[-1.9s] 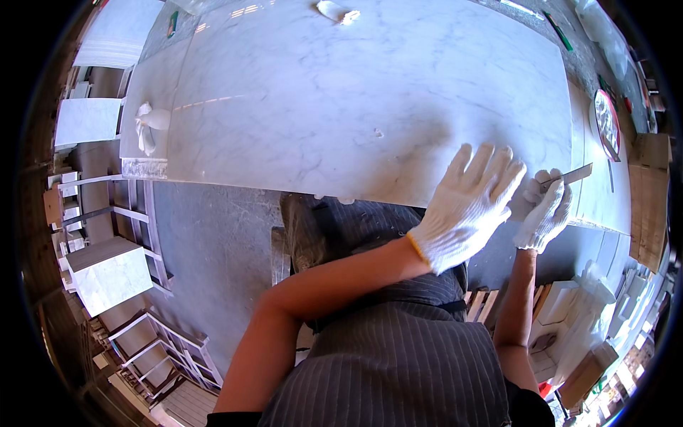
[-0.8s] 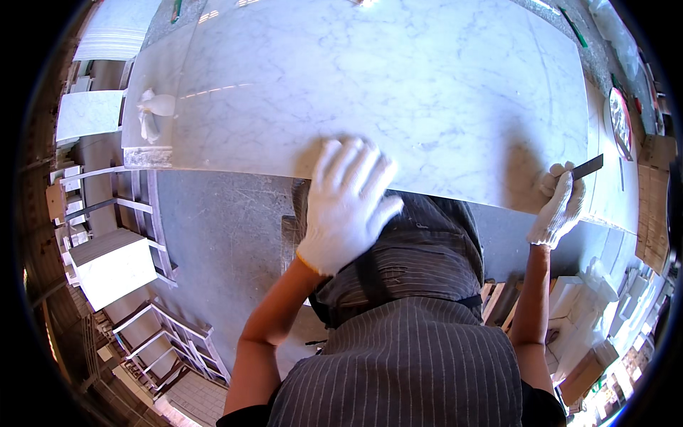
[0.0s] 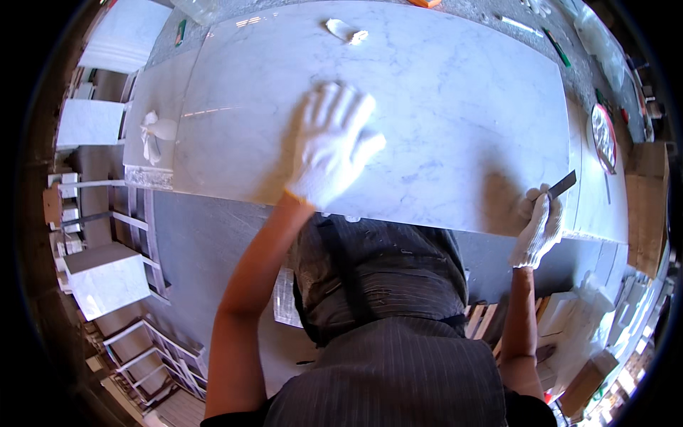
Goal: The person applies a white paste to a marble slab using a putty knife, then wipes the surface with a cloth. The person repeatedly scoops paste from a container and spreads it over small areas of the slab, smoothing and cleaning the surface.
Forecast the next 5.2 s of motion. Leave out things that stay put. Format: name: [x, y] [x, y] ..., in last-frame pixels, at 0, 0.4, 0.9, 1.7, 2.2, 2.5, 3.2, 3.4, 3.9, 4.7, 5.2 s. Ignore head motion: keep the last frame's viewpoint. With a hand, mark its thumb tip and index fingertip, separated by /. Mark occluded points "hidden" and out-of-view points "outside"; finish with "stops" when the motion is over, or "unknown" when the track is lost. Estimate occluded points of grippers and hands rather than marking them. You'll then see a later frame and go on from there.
steel putty knife blade with paste residue: [560, 187] [589, 206] [589, 204] [605, 164] [599, 155] [600, 155] [594, 150] [595, 149] [599, 152] [402, 176] [387, 172]
left hand: [377, 133]/[366, 98] [498, 290]/[519, 260] [495, 333]/[491, 320] [363, 222]/[359, 202] [356, 224]/[353, 204] [358, 225]/[354, 202] [358, 226]/[354, 204] [359, 226]/[355, 204] [365, 223]/[363, 203] [377, 249]/[380, 225] [378, 246]/[381, 224]
right hand: [546, 197]/[541, 188] [580, 211]/[572, 200] [577, 210]/[572, 198] [603, 184]/[606, 174] [604, 167]/[603, 161] [606, 165]/[604, 161] [600, 156]/[599, 152] [602, 158]/[601, 154] [604, 167]/[604, 160] [429, 184]/[423, 171] [416, 187]/[411, 167]

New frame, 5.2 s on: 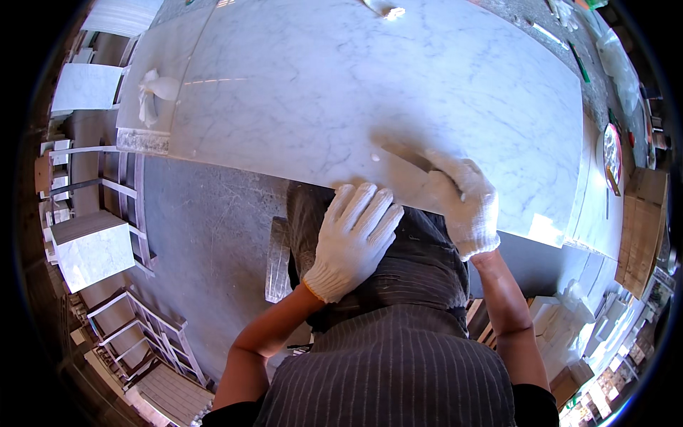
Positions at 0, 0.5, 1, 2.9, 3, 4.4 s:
steel putty knife blade with paste residue: [408, 156] [455, 161] [409, 164] [372, 159] [371, 160] [428, 135]
small white squeeze bottle: [164, 88] [164, 88] [161, 90] [188, 96] [189, 95] [338, 142]
left hand: [389, 233]/[395, 210] [249, 148]/[224, 133] [173, 85]/[159, 85] [209, 95]/[213, 85] [212, 95]/[216, 86] [310, 150]/[327, 131]
right hand: [437, 175]/[433, 153] [452, 180]/[441, 176] [436, 182]/[424, 162] [420, 184]/[391, 154] [418, 186]/[389, 157] [453, 170]/[443, 138]

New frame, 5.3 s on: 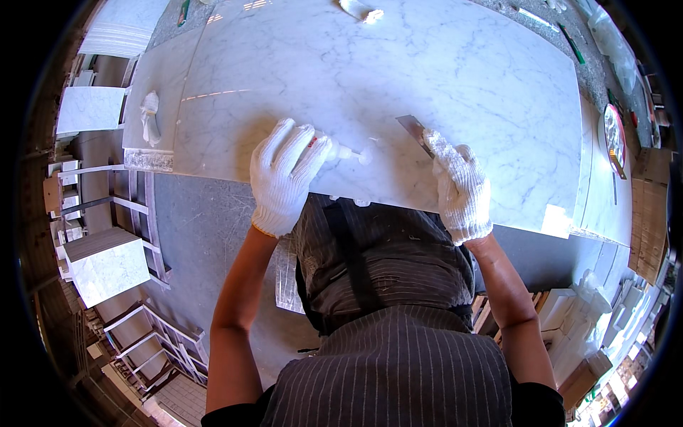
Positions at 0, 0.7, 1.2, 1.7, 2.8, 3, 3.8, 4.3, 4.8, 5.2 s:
steel putty knife blade with paste residue: [415, 132] [415, 132] [416, 132] [418, 131] [430, 141] [422, 146] [427, 172] [445, 178] [513, 139] [466, 141]
small white squeeze bottle: [334, 149] [335, 151] [334, 151] [333, 151] [170, 101] [168, 105] stops
left hand: [312, 160]/[322, 143] [312, 161]/[323, 144] [311, 160]/[323, 144] [310, 155]/[320, 142] [179, 103]/[167, 103] [181, 102]/[168, 104] [365, 174]/[367, 126] [372, 198]/[383, 149] [385, 240]/[409, 188] [425, 286]/[440, 243]
right hand: [441, 165]/[429, 135] [442, 165]/[431, 135] [442, 167]/[430, 135] [442, 165]/[432, 134] [440, 162]/[436, 152] [440, 159]/[436, 152] [436, 174]/[438, 163] [455, 181]/[456, 170] [507, 168]/[503, 157] [475, 166]/[470, 150]

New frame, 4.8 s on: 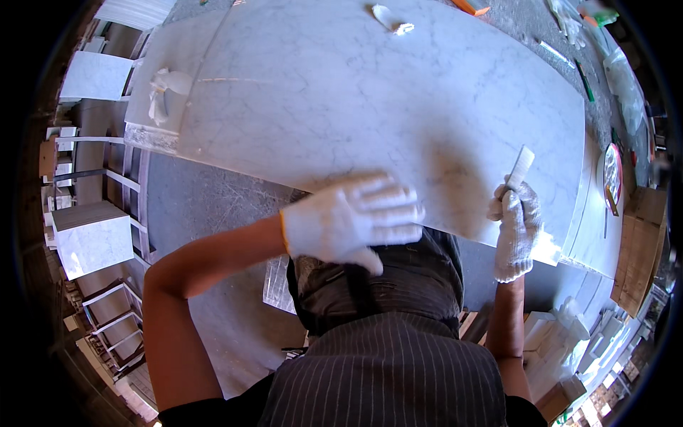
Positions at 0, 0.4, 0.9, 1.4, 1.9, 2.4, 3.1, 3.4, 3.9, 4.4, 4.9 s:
steel putty knife blade with paste residue: [520, 169] [475, 164] [415, 148] [372, 152] [369, 150] [357, 162] [356, 171] [355, 171] [351, 154] [347, 161] [363, 161]
left hand: [388, 252]/[416, 204] [422, 301]/[439, 260] [386, 193]/[384, 160] [382, 273]/[384, 241] [319, 184]/[316, 163] [318, 184]/[315, 160] stops
right hand: [511, 195]/[508, 184] [480, 190]/[477, 173] [436, 174]/[434, 151] [407, 173]/[399, 150] [400, 173]/[388, 147] [396, 179]/[379, 155] [393, 172]/[372, 157] [395, 171]/[373, 157] [392, 164]/[368, 149] [385, 167]/[361, 153] [404, 172]/[384, 155]

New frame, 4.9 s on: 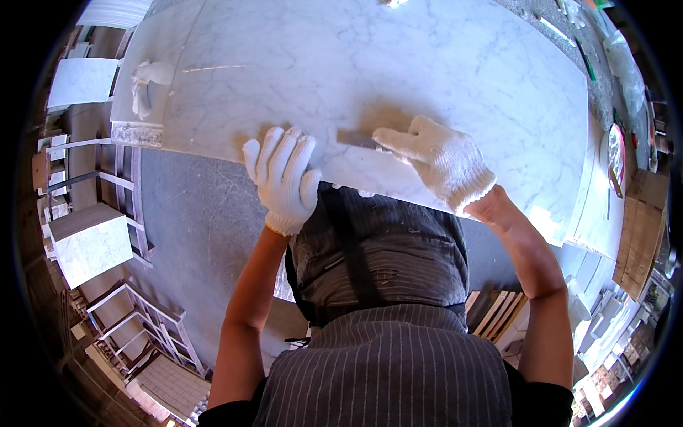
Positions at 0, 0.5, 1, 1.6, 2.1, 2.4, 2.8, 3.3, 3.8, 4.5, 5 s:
steel putty knife blade with paste residue: [360, 139] [354, 132] [351, 118] [348, 155] [351, 140] [346, 117] [346, 140] [365, 139] [376, 121] [380, 130] [377, 122]
left hand: [311, 166]/[305, 139] [313, 165]/[306, 140] [313, 165]/[308, 140] [313, 165]/[306, 139] [312, 166]/[305, 138] [313, 165]/[305, 138] [314, 165]/[307, 139] [310, 164]/[306, 137] [310, 163]/[305, 137] [310, 166]/[304, 141] [359, 245]/[358, 228]
right hand: [404, 149]/[382, 132] [397, 133]/[373, 118] [392, 126]/[368, 116] [392, 150]/[365, 138] [395, 141]/[370, 129] [386, 128]/[364, 115] [391, 141]/[364, 128] [410, 144]/[388, 127] [411, 142]/[395, 122] [414, 151]/[395, 130] [411, 144]/[394, 126]

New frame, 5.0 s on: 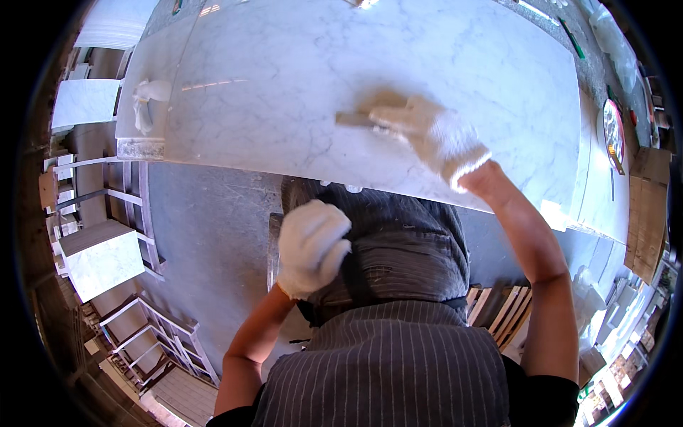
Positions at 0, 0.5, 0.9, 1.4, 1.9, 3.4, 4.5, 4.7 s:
steel putty knife blade with paste residue: [357, 120] [384, 158] [398, 163] [414, 173] [421, 180] [411, 186] stops
thin dark steel scraper blade: [617, 162] [617, 162] [617, 162] [613, 160] [610, 160] [401, 188] [395, 191] [393, 188]
left hand: [348, 239]/[345, 222] [393, 237]/[390, 205] [415, 198]/[418, 188] [409, 206]/[407, 200] [411, 211]/[410, 205] [400, 216]/[401, 216] stops
right hand: [393, 138]/[374, 122] [414, 180]/[399, 150] [466, 208]/[471, 172] [614, 159]/[621, 157] [621, 167]/[626, 165] [427, 217]/[420, 186] [412, 230]/[411, 199] [412, 221]/[410, 189]

